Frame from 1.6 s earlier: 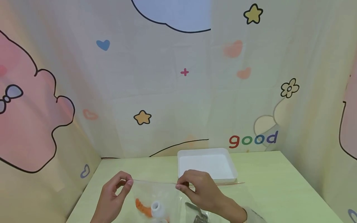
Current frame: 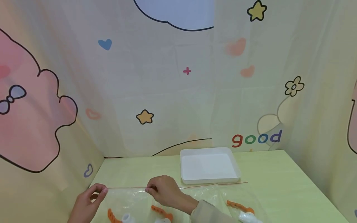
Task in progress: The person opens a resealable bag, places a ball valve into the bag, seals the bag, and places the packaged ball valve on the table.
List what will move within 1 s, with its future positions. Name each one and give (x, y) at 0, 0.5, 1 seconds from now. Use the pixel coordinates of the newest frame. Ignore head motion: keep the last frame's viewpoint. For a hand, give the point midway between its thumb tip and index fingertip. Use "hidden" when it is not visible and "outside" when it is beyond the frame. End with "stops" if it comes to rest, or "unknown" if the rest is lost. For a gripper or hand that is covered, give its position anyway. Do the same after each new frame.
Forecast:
clear resealable bag with ball valve inside: (126, 209) (132, 202) (136, 201)
left hand: (114, 184) (121, 177) (127, 177)
right hand: (150, 186) (153, 177) (157, 176)

